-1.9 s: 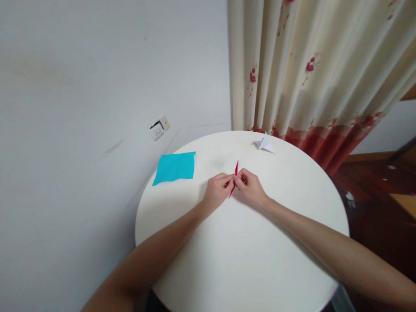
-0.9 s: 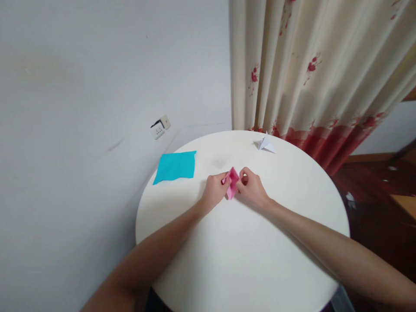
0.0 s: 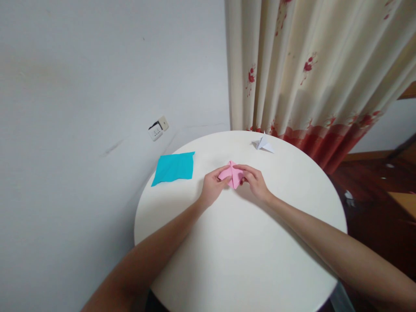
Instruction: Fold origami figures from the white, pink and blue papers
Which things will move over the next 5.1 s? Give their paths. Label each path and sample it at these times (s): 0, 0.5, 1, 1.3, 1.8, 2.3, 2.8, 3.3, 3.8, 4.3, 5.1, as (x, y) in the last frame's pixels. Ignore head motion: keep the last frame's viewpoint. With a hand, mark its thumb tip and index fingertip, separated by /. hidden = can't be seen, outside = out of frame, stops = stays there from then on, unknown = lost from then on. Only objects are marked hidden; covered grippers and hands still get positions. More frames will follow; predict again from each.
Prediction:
pink origami paper: (233, 175) (235, 175) (231, 177) (229, 176) (224, 170) (229, 174) (231, 180) (236, 185) (235, 185) (235, 183) (234, 174)
left hand: (232, 177)/(228, 164) (231, 174)/(236, 179) (237, 182)/(235, 181) (235, 180)/(233, 177) (228, 172)/(226, 169) (225, 170)/(218, 159) (228, 173)/(228, 171) (234, 177)/(233, 179) (233, 176)/(232, 175) (234, 176)/(232, 177) (229, 173)/(228, 173)
right hand: (243, 174)/(235, 167) (242, 169)/(240, 163) (237, 171)/(239, 179) (237, 171)/(238, 181) (231, 180)/(233, 187) (237, 175)/(236, 178) (239, 175)/(237, 175) (239, 174)/(238, 176) (238, 174)/(237, 177) (237, 173)/(237, 175) (242, 170)/(240, 171)

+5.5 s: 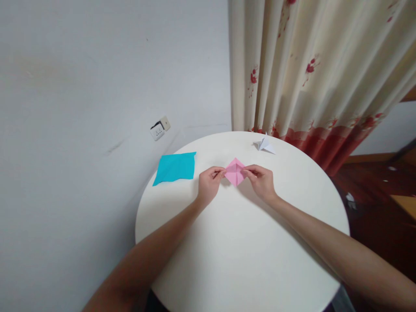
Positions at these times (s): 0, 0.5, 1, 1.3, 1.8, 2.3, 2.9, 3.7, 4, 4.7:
left hand: (226, 171)/(226, 171) (227, 171)/(224, 164) (229, 172)/(231, 167) (230, 172)/(232, 169) (231, 174)/(229, 165) (233, 178)/(231, 167) (231, 175)/(234, 175) (231, 175)/(229, 181) (228, 171)/(228, 171) (234, 176)/(235, 176)
right hand: (244, 170)/(242, 171) (244, 170)/(242, 170) (242, 172)/(239, 170) (241, 173)/(240, 170) (242, 170)/(242, 167) (238, 175)/(240, 177) (236, 177)/(235, 180) (246, 165)/(239, 180) (238, 173)/(239, 181) (240, 172)/(240, 168)

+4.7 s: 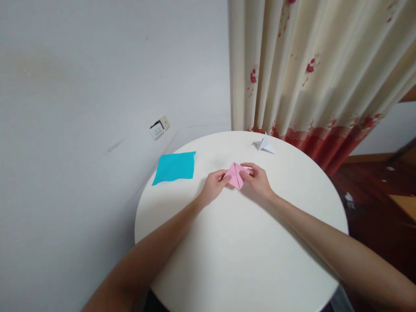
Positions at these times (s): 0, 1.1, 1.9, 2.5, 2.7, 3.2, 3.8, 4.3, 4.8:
pink origami paper: (236, 175) (233, 173) (236, 173) (233, 172) (233, 173) (234, 178) (234, 183) stops
left hand: (233, 176)/(235, 175) (230, 174)/(230, 168) (230, 173)/(230, 171) (231, 176)/(232, 172) (231, 175)/(233, 174) (232, 174)/(232, 167) (233, 176)/(232, 173) stops
right hand: (240, 171)/(240, 168) (241, 173)/(240, 170) (244, 169)/(242, 163) (240, 175)/(236, 175) stops

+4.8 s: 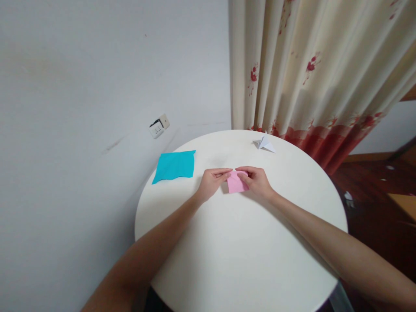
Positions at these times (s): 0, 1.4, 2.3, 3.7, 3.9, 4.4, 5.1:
pink origami paper: (237, 181) (235, 178) (236, 183) (234, 182) (231, 176) (237, 168) (238, 167)
left hand: (232, 174)/(232, 170) (236, 179)/(239, 180) (236, 182)/(239, 190) (238, 181)/(239, 188) (234, 174)/(237, 179) (235, 175)/(235, 183) (235, 176)/(236, 182)
right hand: (238, 174)/(235, 172) (241, 168)/(242, 179) (238, 172)/(236, 180) (244, 166)/(243, 174) (242, 167)/(240, 177) stops

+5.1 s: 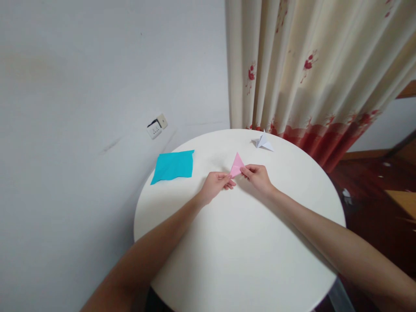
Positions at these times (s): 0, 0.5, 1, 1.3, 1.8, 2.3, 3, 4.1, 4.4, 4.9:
pink origami paper: (237, 166) (235, 170) (234, 171) (233, 172) (234, 174) (234, 176) (232, 173) (236, 175) stops
left hand: (234, 175)/(235, 182) (232, 172)/(237, 174) (233, 173)/(235, 180) (233, 174)/(236, 175) (234, 177)/(236, 174) (232, 179)/(233, 174) (230, 172)/(230, 170) (238, 179)/(239, 181) (237, 178)/(237, 181) (235, 176)/(235, 184)
right hand: (241, 167)/(242, 175) (238, 171)/(239, 178) (238, 171)/(238, 179) (237, 172)/(239, 179) (237, 173)/(242, 176) (235, 177)/(239, 178) (237, 173)/(232, 173) (239, 168)/(240, 173) (238, 169)/(241, 175) (239, 168)/(243, 175)

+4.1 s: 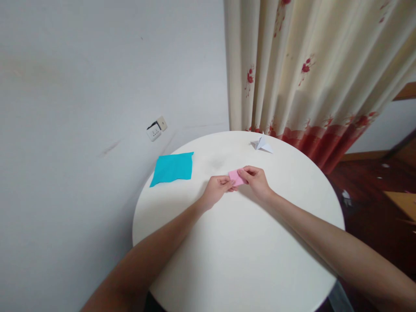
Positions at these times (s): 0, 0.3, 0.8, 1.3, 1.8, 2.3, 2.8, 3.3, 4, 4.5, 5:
pink origami paper: (235, 178) (235, 177) (236, 176) (233, 184) (233, 186) (234, 185) (232, 185) (232, 184) (232, 185) (233, 183) (232, 174)
left hand: (237, 181)/(238, 183) (236, 180)/(236, 183) (234, 178)/(234, 186) (237, 182)/(236, 187) (233, 177)/(231, 190) (234, 179)/(235, 188) (230, 178)/(232, 181) (230, 178)/(231, 181) (231, 177)/(230, 179) (228, 174)/(228, 177) (221, 167)/(220, 171)
right hand: (238, 171)/(239, 175) (237, 171)/(241, 177) (238, 171)/(242, 177) (234, 177)/(239, 183) (233, 177)/(238, 186) (234, 177)/(239, 184) (234, 178)/(236, 185) (234, 178)/(236, 184) (234, 179)/(235, 184) (236, 175)/(235, 182) (243, 167)/(241, 170)

